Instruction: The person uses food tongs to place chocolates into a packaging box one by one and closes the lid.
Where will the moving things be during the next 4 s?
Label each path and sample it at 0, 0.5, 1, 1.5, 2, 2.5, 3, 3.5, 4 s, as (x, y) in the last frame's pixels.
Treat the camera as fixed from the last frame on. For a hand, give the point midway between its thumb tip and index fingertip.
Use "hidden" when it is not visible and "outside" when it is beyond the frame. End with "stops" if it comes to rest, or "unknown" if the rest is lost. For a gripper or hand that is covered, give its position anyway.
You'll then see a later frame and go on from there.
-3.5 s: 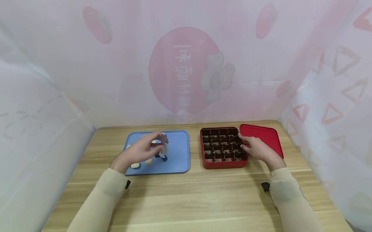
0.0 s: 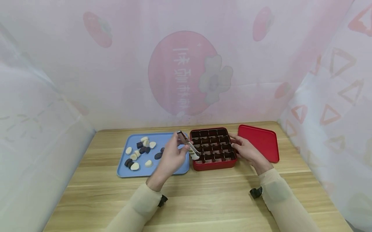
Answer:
metal food tongs: hidden (194, 146) (181, 141) (167, 137) (161, 138) (160, 139) (159, 138) (156, 137) (153, 137)

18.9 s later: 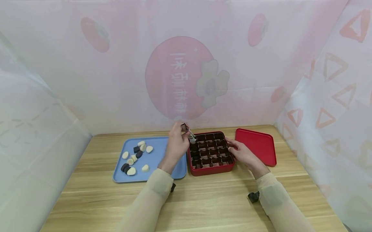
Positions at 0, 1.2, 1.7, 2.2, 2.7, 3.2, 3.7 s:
metal food tongs: hidden (170, 130) (149, 131) (133, 132) (132, 133) (134, 133) (135, 134)

